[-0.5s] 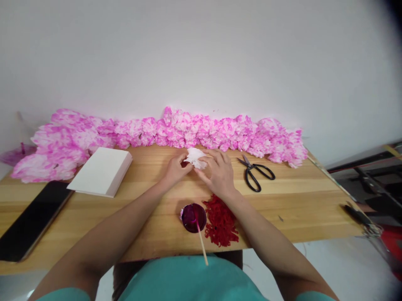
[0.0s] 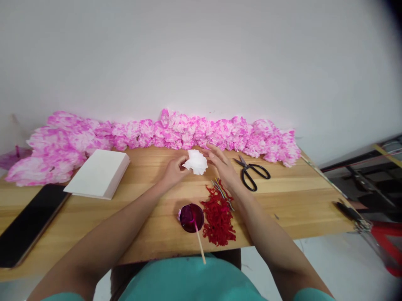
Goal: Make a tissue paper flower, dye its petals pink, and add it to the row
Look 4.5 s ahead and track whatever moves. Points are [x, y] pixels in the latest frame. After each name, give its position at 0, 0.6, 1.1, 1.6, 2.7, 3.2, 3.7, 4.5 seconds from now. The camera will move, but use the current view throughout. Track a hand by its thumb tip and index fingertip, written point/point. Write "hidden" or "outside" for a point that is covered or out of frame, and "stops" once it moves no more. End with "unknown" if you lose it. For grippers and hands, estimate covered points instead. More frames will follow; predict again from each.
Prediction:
white tissue paper flower: [196, 162] [202, 159] [201, 161] [193, 160] [187, 187] [208, 164] [201, 167] [193, 166]
left hand: [190, 169]/[191, 165] [193, 163]/[193, 162] [195, 164]/[194, 164] [192, 166]/[192, 159] [192, 163]/[189, 162] [191, 160]/[191, 157] [199, 171]/[200, 164] [190, 167]/[193, 161]
right hand: [209, 153]/[206, 146] [204, 158]/[204, 149] [202, 159]/[202, 151] [212, 154]/[214, 143] [198, 194]/[191, 177] [207, 160]/[202, 157] [199, 167]/[197, 162] [206, 157]/[200, 155]

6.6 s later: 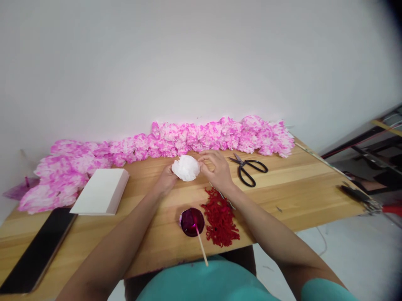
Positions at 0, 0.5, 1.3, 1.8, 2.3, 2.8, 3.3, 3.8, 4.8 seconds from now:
right hand: [201, 162]/[198, 162] [201, 161]/[198, 159] [196, 172]/[191, 172] [196, 171]/[193, 173] [198, 167]/[192, 167] [193, 171]/[191, 167] [194, 170]/[193, 173] [197, 167]/[194, 168] [193, 172]/[191, 169]

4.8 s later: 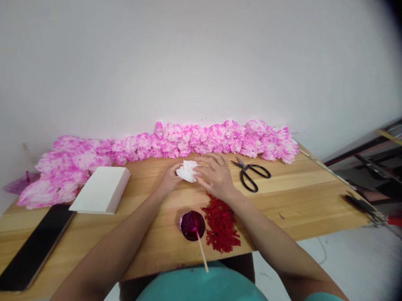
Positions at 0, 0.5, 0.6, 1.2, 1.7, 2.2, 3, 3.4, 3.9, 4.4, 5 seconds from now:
left hand: [191, 175]/[189, 170] [192, 176]/[188, 169] [191, 176]/[188, 169] [189, 173]/[187, 164] [189, 172]/[187, 163] [192, 176]/[189, 167] [188, 172]/[189, 168] [192, 176]/[192, 171] [186, 168]/[185, 164] [189, 171]/[187, 165] [191, 172]/[190, 165]
right hand: [196, 174]/[193, 171] [197, 170]/[196, 173] [197, 169]/[197, 174] [202, 168]/[197, 166] [199, 170]/[195, 167] [196, 172]/[194, 173] [195, 170]/[199, 170] [195, 171]/[196, 170] [190, 178]/[188, 166] [198, 172]/[196, 173] [197, 172]/[197, 174]

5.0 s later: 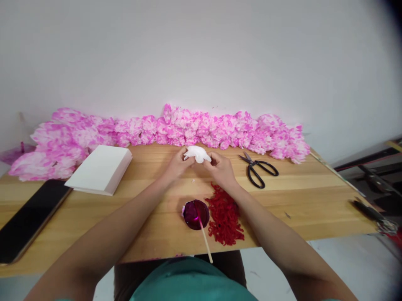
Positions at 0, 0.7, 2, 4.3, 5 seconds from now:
white tissue paper flower: [197, 154] [182, 146] [183, 161] [174, 162] [175, 164]
pink-tipped wooden stick: [205, 237] [205, 237] [205, 237] [205, 237] [190, 206]
small bowl of magenta dye: [196, 214] [196, 214] [193, 214] [187, 195] [187, 195]
left hand: [198, 160]/[196, 153] [186, 149]/[184, 146] [184, 167]/[183, 159] [173, 167]/[172, 161] [172, 167]/[171, 163]
right hand: [204, 161]/[203, 163] [197, 175]/[197, 178] [193, 231]/[187, 195] [199, 264]/[200, 273] [187, 219]/[183, 216]

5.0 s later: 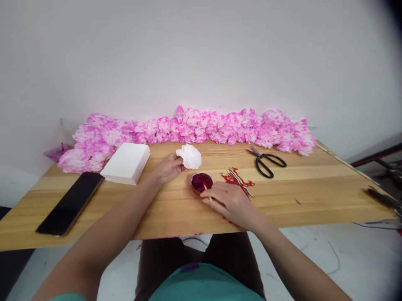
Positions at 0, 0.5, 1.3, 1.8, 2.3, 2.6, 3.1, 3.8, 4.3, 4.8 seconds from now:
white tissue paper flower: [190, 156] [194, 150] [196, 150] [197, 153] [198, 152] [198, 153] [198, 152] stops
pink-tipped wooden stick: [206, 190] [219, 176] [214, 170] [227, 145] [223, 140] [223, 140] [224, 141] [221, 146] stops
left hand: [187, 159]/[186, 156] [194, 153]/[193, 149] [195, 150]/[196, 146] [196, 151]/[198, 148] [197, 152]/[198, 152] [196, 151]/[198, 151] [195, 151]/[196, 151] [196, 150]/[198, 148] stops
right hand: [205, 200]/[200, 199] [217, 175]/[214, 181] [212, 164]/[216, 175] [245, 137]/[237, 144] [240, 137]/[232, 140] [238, 138]/[231, 140] [240, 138]/[232, 140] [236, 140]/[229, 143] stops

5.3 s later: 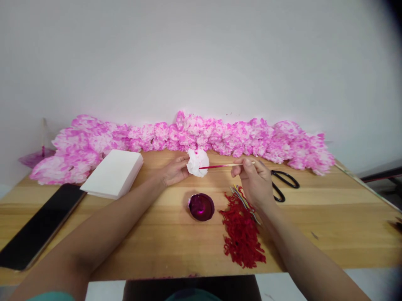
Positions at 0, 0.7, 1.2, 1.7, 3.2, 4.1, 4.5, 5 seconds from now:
pink-tipped wooden stick: [226, 166] [226, 168] [222, 197] [231, 172] [225, 168] [221, 199] [234, 172] [227, 165]
right hand: [242, 159]/[234, 162] [239, 160]/[230, 166] [225, 191]/[224, 203] [249, 161]/[238, 168] [241, 168]/[230, 168] [230, 192]/[226, 204] [254, 165]/[243, 171] [241, 169]/[235, 165]

